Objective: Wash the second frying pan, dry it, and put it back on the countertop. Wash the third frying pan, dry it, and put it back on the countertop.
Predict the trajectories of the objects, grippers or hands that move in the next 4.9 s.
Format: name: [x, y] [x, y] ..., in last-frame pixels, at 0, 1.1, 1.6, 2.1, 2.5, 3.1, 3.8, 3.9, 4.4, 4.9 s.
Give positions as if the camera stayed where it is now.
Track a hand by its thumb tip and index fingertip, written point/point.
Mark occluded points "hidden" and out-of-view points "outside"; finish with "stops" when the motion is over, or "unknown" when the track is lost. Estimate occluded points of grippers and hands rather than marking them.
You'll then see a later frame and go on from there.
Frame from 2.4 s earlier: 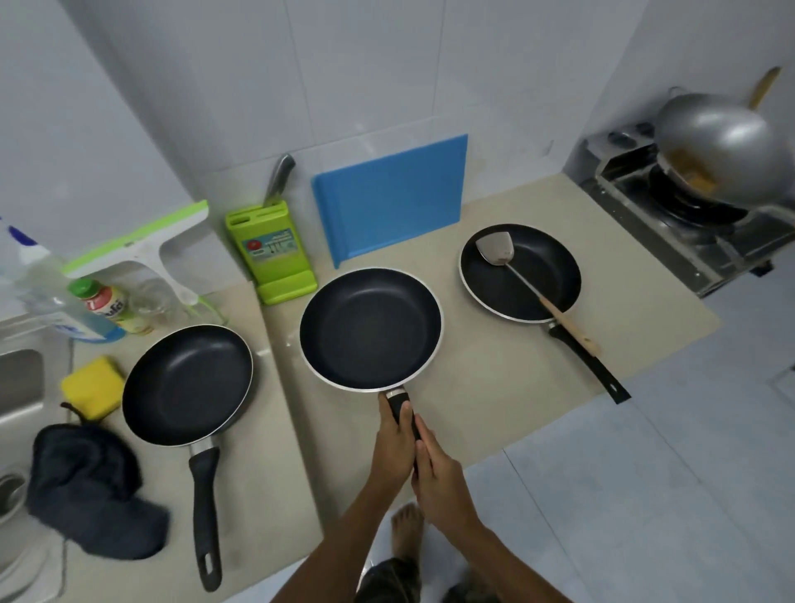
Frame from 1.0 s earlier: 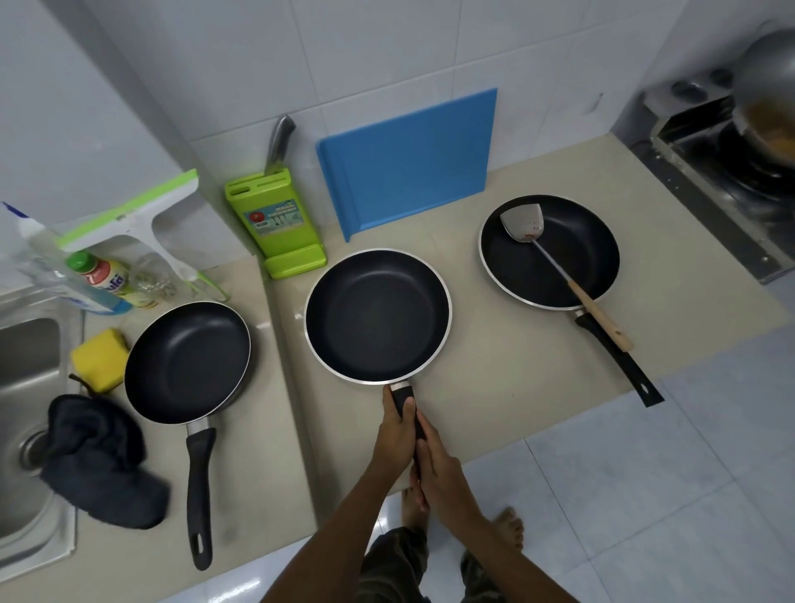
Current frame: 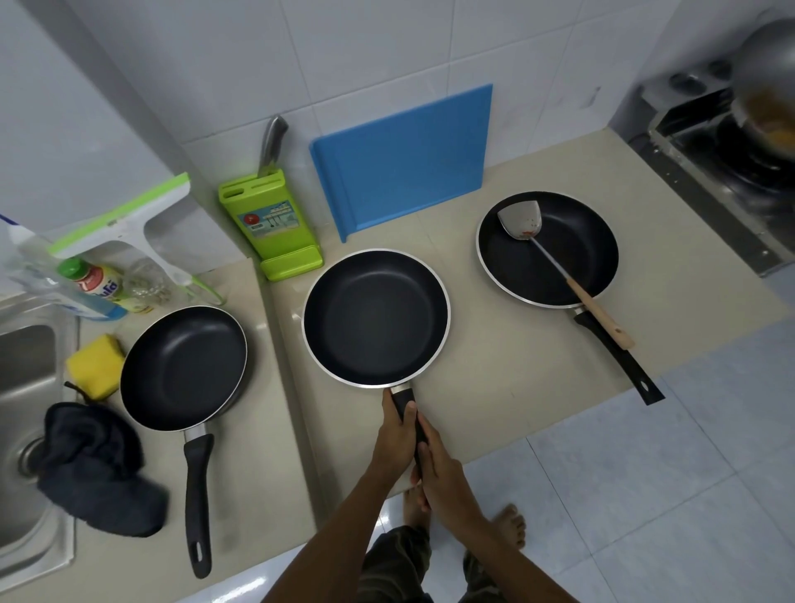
black frying pan with purple underside: [548, 250] [548, 250] [548, 250] [548, 250] [550, 248] [541, 242] [130, 398] [37, 451] outside outside
metal spatula with wooden handle: [562, 271] [562, 271] [562, 271] [562, 271] [561, 268] [556, 263] [163, 430] [71, 484] outside outside
left hand: [411, 400]/[389, 382] [412, 402]/[393, 400] [576, 360]/[543, 342] [591, 302]/[622, 332] [588, 300]/[622, 324] [589, 312]/[624, 325] [213, 534]/[270, 496] [117, 591]/[186, 535] outside outside
right hand: [419, 444]/[417, 421] [436, 431]/[437, 409] [614, 375]/[627, 353] [636, 335]/[616, 343] [629, 326]/[612, 342] [641, 349]/[614, 358] outside/[250, 564] outside outside outside

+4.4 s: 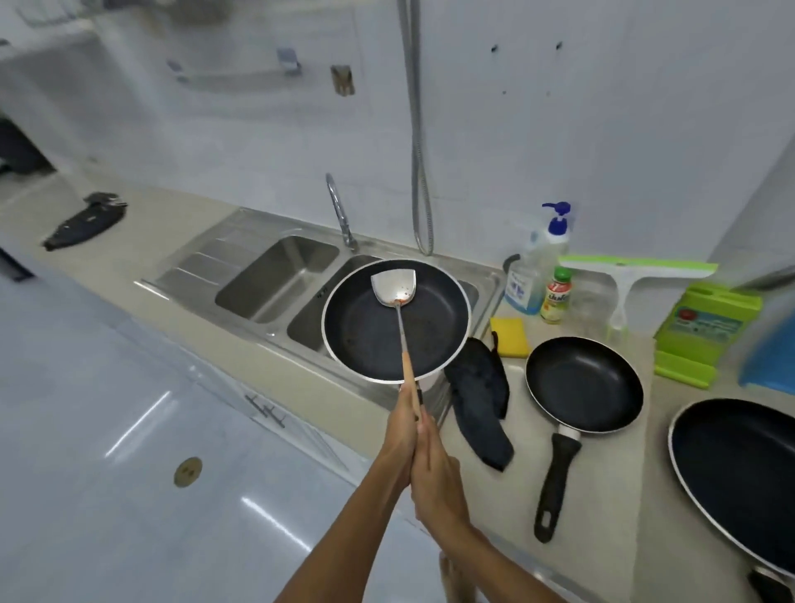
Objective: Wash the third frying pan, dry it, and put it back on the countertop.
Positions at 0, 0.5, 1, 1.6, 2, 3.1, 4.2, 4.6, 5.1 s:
black frying pan with purple underside: [396, 321] [367, 292] [361, 284] [357, 283] [361, 288] [363, 291] stops
metal spatula with wooden handle: [404, 341] [367, 302] [354, 290] [349, 287] [349, 288] [401, 321] [415, 338] [402, 333] [402, 333]
left hand: [413, 386]/[437, 409] [364, 326]/[373, 353] [344, 317]/[357, 335] [339, 314]/[338, 330] [338, 308]/[350, 329] [335, 306]/[346, 336] [340, 312]/[340, 338] [339, 312]/[341, 338] [342, 332]/[353, 350]
right hand: [423, 425]/[414, 406] [357, 342]/[362, 332] [326, 322]/[337, 316] [324, 320]/[325, 317] [330, 311]/[340, 326] [378, 358]/[378, 368] [403, 357]/[413, 365] [386, 328]/[398, 329] [332, 334]/[338, 343]

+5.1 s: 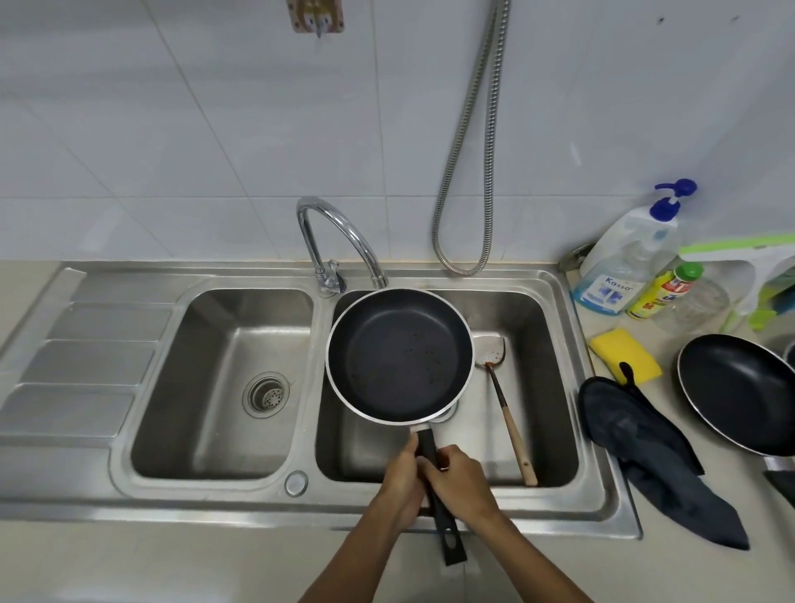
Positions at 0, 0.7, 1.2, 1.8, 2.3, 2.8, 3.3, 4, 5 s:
black frying pan with purple underside: [400, 356] [404, 355] [406, 348] [424, 351] stops
left hand: [416, 436]/[443, 454] [441, 438]/[452, 453] [442, 437]/[457, 445] [354, 276]/[346, 262] [339, 278]/[336, 265] [329, 289]/[329, 275] [323, 317]/[328, 294] [314, 296]/[320, 290] [451, 415]/[457, 454]
right hand: [421, 455]/[432, 462] [429, 455]/[436, 460] [438, 453]/[436, 443] [454, 470]/[462, 438] [460, 463]/[470, 432] [452, 461]/[462, 429] [448, 462]/[456, 434] [446, 465]/[456, 437] [458, 460]/[451, 438]

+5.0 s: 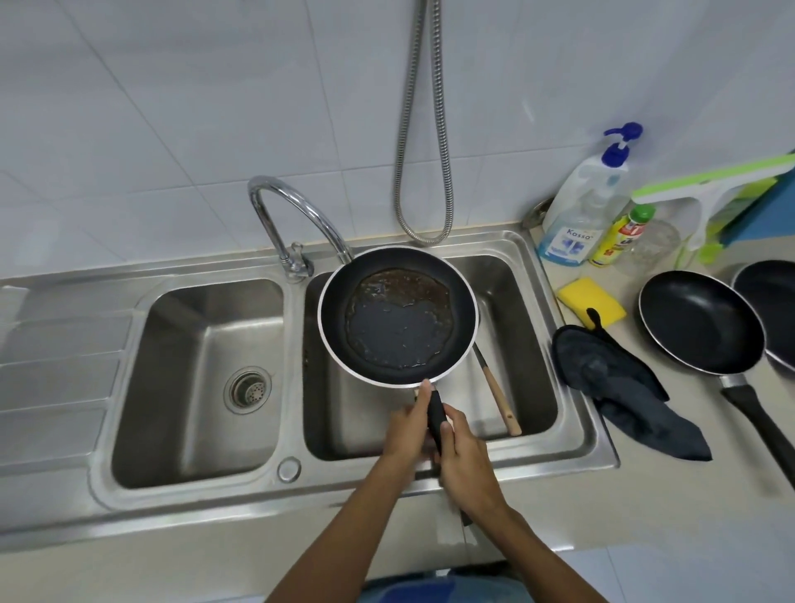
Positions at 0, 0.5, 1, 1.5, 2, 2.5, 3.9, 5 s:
black frying pan with purple underside: [397, 316] [389, 306] [411, 317] [412, 322] [398, 316] [382, 323] [408, 323] [399, 318]
yellow sponge: [590, 303] [590, 303] [575, 297] [459, 302] [371, 363] [389, 344] [330, 283] [340, 340]
left hand: [433, 380]/[443, 416] [446, 392]/[454, 406] [456, 410]/[461, 421] [460, 418]/[466, 432] [437, 417]/[439, 429] [418, 418]/[422, 435] [434, 423]/[435, 439] [425, 421]/[425, 434]
right hand: [444, 421]/[435, 402] [486, 386]/[481, 393] [567, 302]/[586, 287] [462, 319]/[455, 292] [383, 373]/[369, 367] [400, 361]/[387, 334] [355, 298]/[332, 280] [347, 343]/[350, 344]

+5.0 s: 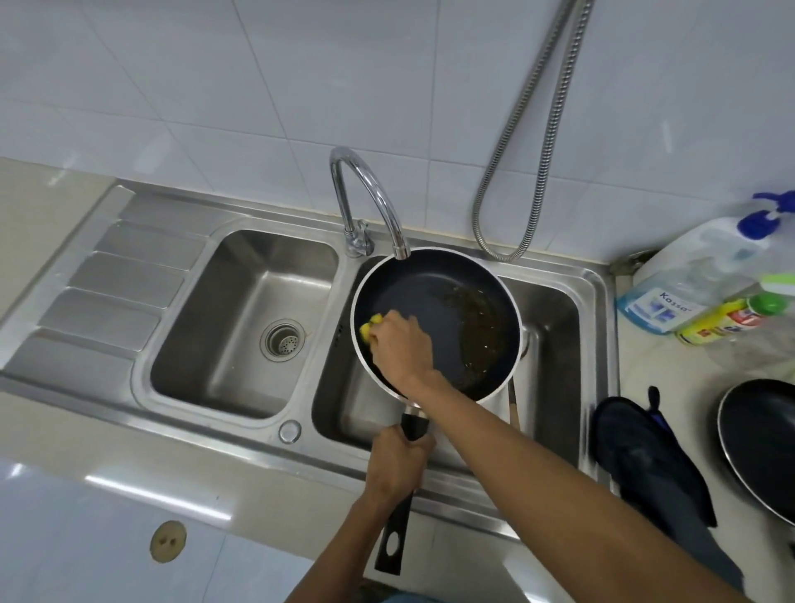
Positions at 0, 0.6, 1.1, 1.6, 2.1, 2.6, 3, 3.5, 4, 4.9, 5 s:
black frying pan with purple underside: [437, 328] [423, 334] [430, 326] [422, 324] [426, 332] [428, 338] [421, 349] [417, 346] [415, 353] [424, 355] [428, 356]
yellow sponge: [373, 329] [457, 354] [380, 342] [412, 354] [408, 321] [441, 315] [472, 328] [454, 340] [633, 339] [641, 358] [641, 358]
left hand: [428, 440]/[423, 454] [421, 442]/[417, 458] [418, 431]/[416, 446] [416, 429]/[411, 440] [410, 436]/[404, 452] [411, 439]/[408, 456] [404, 445]/[399, 459] [410, 443]/[405, 459] [414, 452]/[407, 466] [432, 444]/[425, 453] [440, 436]/[430, 442]
right hand: [379, 335]/[382, 336] [469, 355]/[464, 348] [393, 353]/[389, 345] [411, 372]/[413, 339] [404, 319]/[406, 312] [437, 313]/[441, 333] [477, 322]/[480, 345] [445, 346]/[459, 331] [601, 346]/[634, 335] [489, 381]/[510, 380] [473, 384]/[480, 405]

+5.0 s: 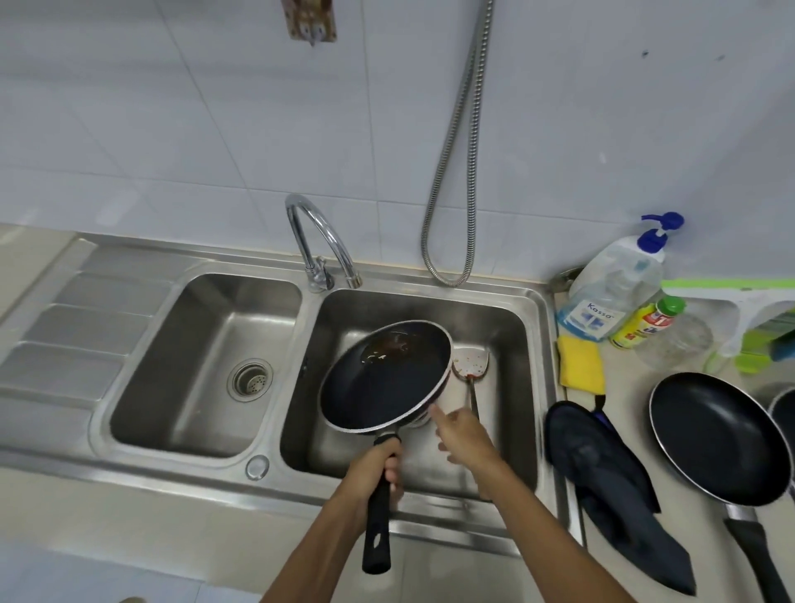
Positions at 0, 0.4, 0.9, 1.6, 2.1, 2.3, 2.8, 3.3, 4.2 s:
black frying pan with purple underside: [386, 377] [412, 371] [403, 364] [377, 369] [390, 367] [383, 361] [369, 349] [371, 340] [363, 350]
left hand: [403, 453]/[393, 458] [425, 444]/[418, 449] [446, 461]/[418, 461] [425, 429]/[447, 450] [432, 435]/[450, 465] [416, 446]/[432, 479] [326, 278]/[330, 252] [320, 299]/[316, 287] [415, 424]/[427, 447]
right hand: [431, 400]/[441, 421] [394, 417]/[401, 447] [397, 431]/[415, 460] [426, 432]/[403, 464] [440, 447]/[424, 445] [430, 452]/[421, 436] [401, 458]/[408, 442] [396, 449]/[399, 437] [400, 459]/[393, 438]

